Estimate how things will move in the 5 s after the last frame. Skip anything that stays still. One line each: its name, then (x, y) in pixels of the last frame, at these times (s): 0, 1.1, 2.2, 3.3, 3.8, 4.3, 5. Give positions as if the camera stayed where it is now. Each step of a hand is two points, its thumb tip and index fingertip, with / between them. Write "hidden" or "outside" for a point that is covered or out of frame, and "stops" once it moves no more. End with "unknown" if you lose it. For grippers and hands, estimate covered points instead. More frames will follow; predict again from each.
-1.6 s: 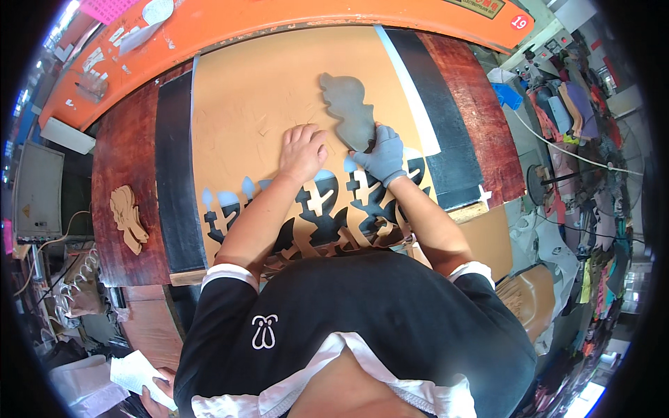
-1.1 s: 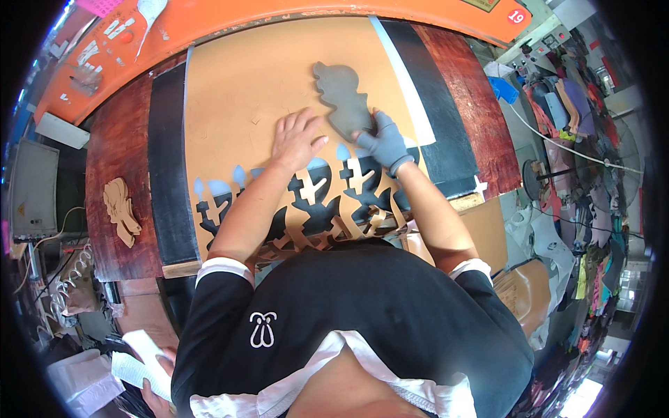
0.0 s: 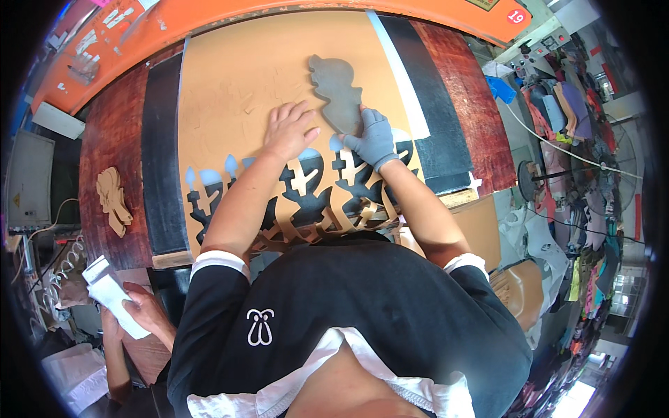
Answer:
grey metal cutting die: (337, 94) (312, 96) (312, 96) (312, 96) (312, 96) (312, 96) (404, 266)
tan leather sheet with cutouts: (287, 125) (287, 125) (293, 134) (296, 179) (302, 200) (323, 257) (319, 271)
red wooden sliding table with black mat: (295, 141) (295, 141) (305, 133) (264, 166) (292, 182) (321, 234) (326, 243)
left hand: (316, 131)/(312, 112) (310, 129)/(307, 109) (302, 225)/(297, 223) (315, 199)/(304, 199) (318, 243)/(310, 241) (336, 326)/(334, 328) (345, 298)/(338, 286)
right hand: (343, 137)/(362, 106) (374, 126)/(382, 109) (430, 178)/(433, 180) (427, 164)/(428, 163) (430, 204)/(431, 203) (428, 276)/(433, 261) (409, 292)/(412, 264)

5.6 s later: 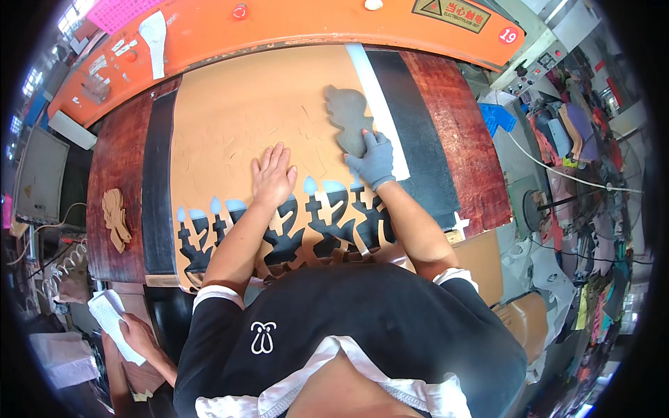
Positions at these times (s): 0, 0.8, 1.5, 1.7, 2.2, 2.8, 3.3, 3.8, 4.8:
left hand: (292, 170)/(284, 150) (341, 188)/(342, 166) (343, 190)/(344, 168) (344, 191)/(346, 167) (347, 189)/(347, 167) (340, 188)/(341, 166) (342, 187)/(343, 166) (346, 186)/(345, 164) (336, 185)/(338, 163)
right hand: (346, 157)/(364, 131) (353, 165)/(371, 138) (353, 159)/(372, 134) (353, 157)/(373, 131) (363, 155)/(380, 134) (385, 178)/(390, 168) (349, 154)/(368, 132) (355, 151)/(371, 130) (404, 198)/(407, 194)

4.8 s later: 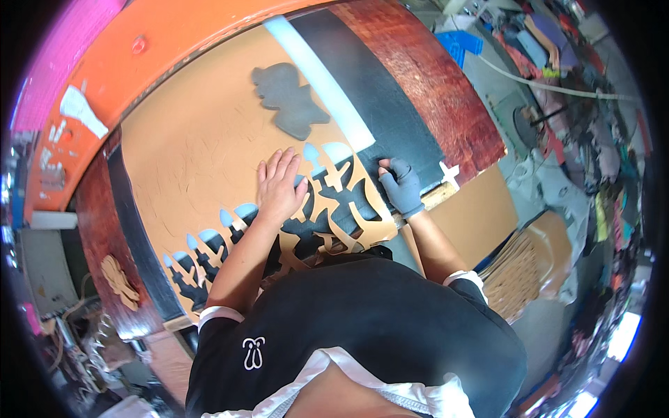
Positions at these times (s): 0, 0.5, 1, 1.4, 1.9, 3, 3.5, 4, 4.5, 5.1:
grey metal cutting die: (289, 99) (289, 99) (289, 99) (289, 99) (289, 99) (289, 99) (289, 99) (372, 212) (431, 219) (477, 245)
tan leather sheet with cutouts: (240, 167) (240, 167) (240, 168) (241, 174) (261, 210) (282, 243) (324, 305) (338, 346) (338, 346) (356, 358)
red wooden sliding table with black mat: (272, 162) (272, 162) (265, 163) (257, 160) (274, 175) (294, 166) (306, 207) (307, 226) stops
left hand: (303, 181)/(297, 157) (298, 182)/(291, 158) (271, 263)/(267, 265) (272, 266)/(268, 273) (271, 258)/(265, 265) (268, 266)/(263, 266) (323, 333)/(319, 337) (362, 372)/(357, 376) (369, 377)/(365, 381) (363, 375)/(361, 376)
right hand: (381, 171)/(383, 165) (383, 201)/(385, 195) (396, 203)/(397, 202) (394, 191)/(397, 192) (391, 167)/(388, 163) (383, 210)/(387, 209) (430, 284)/(432, 281) (403, 295)/(417, 268) (453, 269)/(444, 253) (452, 309)/(462, 292)

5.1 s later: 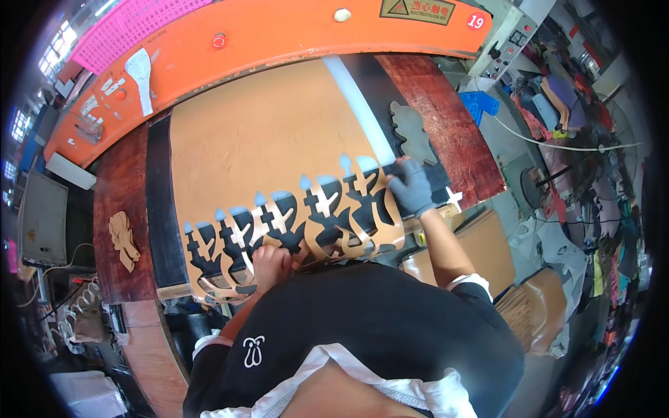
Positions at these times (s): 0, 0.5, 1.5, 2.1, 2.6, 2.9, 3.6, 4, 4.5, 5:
tan leather sheet with cutouts: (280, 172) (283, 180) (232, 176) (201, 164) stops
bunch of tan leather cutouts: hidden hidden hidden (212, 200) (218, 194) (214, 196) (225, 182) (218, 178) (284, 109) (240, 179)
left hand: (288, 257)/(285, 257) (289, 289)/(289, 279) (201, 238)/(203, 235) (196, 190)/(208, 190) (201, 188)/(213, 184) (204, 188)/(213, 186) (214, 181)/(199, 169) (207, 191)/(201, 188) (200, 195)/(197, 204) (216, 182)/(221, 184)
right hand: (390, 180)/(399, 161) (404, 229)/(398, 213) (266, 180)/(263, 160) (197, 197)/(209, 182) (214, 174)/(220, 185) (209, 188)/(213, 192) (220, 169)/(217, 173) (220, 168)/(217, 176) (283, 95)/(275, 105) (239, 183)/(242, 187)

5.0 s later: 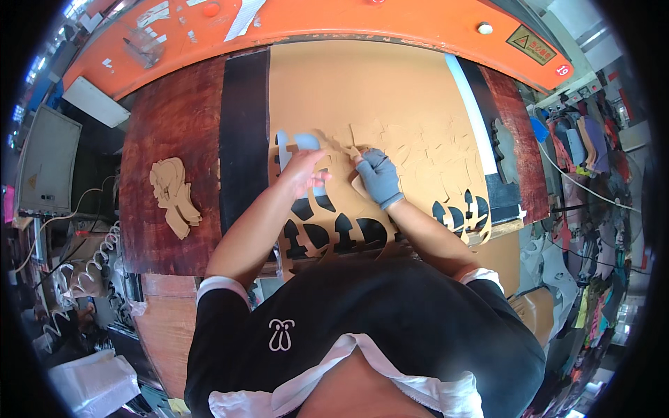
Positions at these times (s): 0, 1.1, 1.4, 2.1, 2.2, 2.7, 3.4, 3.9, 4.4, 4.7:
bunch of tan leather cutouts: (356, 157) (392, 140) (481, 104) (439, 132) (437, 135) (440, 133) (455, 139) (467, 144) (433, 145) (406, 150)
left hand: (323, 152)/(320, 153) (319, 151)/(311, 129) (328, 144)/(318, 126) (328, 144)/(319, 130) (329, 145)/(320, 130) (330, 145)/(320, 130) (333, 146)/(321, 129) (326, 147)/(315, 129) (375, 144)/(368, 145) (383, 142)/(380, 149)
right hand: (356, 161)/(356, 166) (406, 136)/(398, 130) (500, 119)/(486, 112) (458, 122)/(444, 119) (458, 123)/(443, 122) (458, 123)/(442, 120) (474, 133)/(461, 132) (484, 147)/(472, 141) (438, 148)/(432, 153) (411, 153)/(412, 163)

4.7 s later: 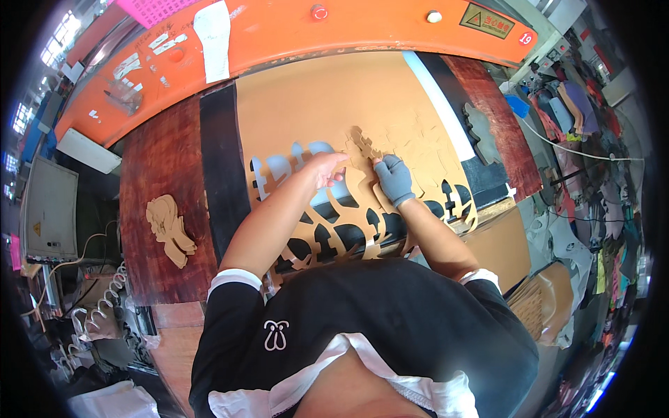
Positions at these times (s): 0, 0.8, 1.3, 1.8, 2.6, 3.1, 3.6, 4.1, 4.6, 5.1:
bunch of tan leather cutouts: (371, 159) (369, 156) (363, 159) (362, 151) (384, 147) (395, 149) (395, 150) (463, 132) (401, 148) (400, 149)
left hand: (347, 156)/(347, 163) (355, 158)/(357, 155) (357, 162)/(359, 159) (353, 151)/(345, 142) (235, 51)/(214, 36) (247, 45)/(238, 26) (365, 167)/(362, 141) (354, 167)/(349, 144) (375, 149)/(364, 142) (383, 146)/(380, 149)
right hand: (376, 161)/(379, 171) (376, 163)/(380, 172) (363, 178)/(370, 163) (370, 162)/(374, 162) (394, 155)/(386, 162) (405, 152)/(398, 156) (404, 148)/(394, 152) (476, 130)/(464, 122) (406, 149)/(406, 153) (407, 150)/(405, 152)

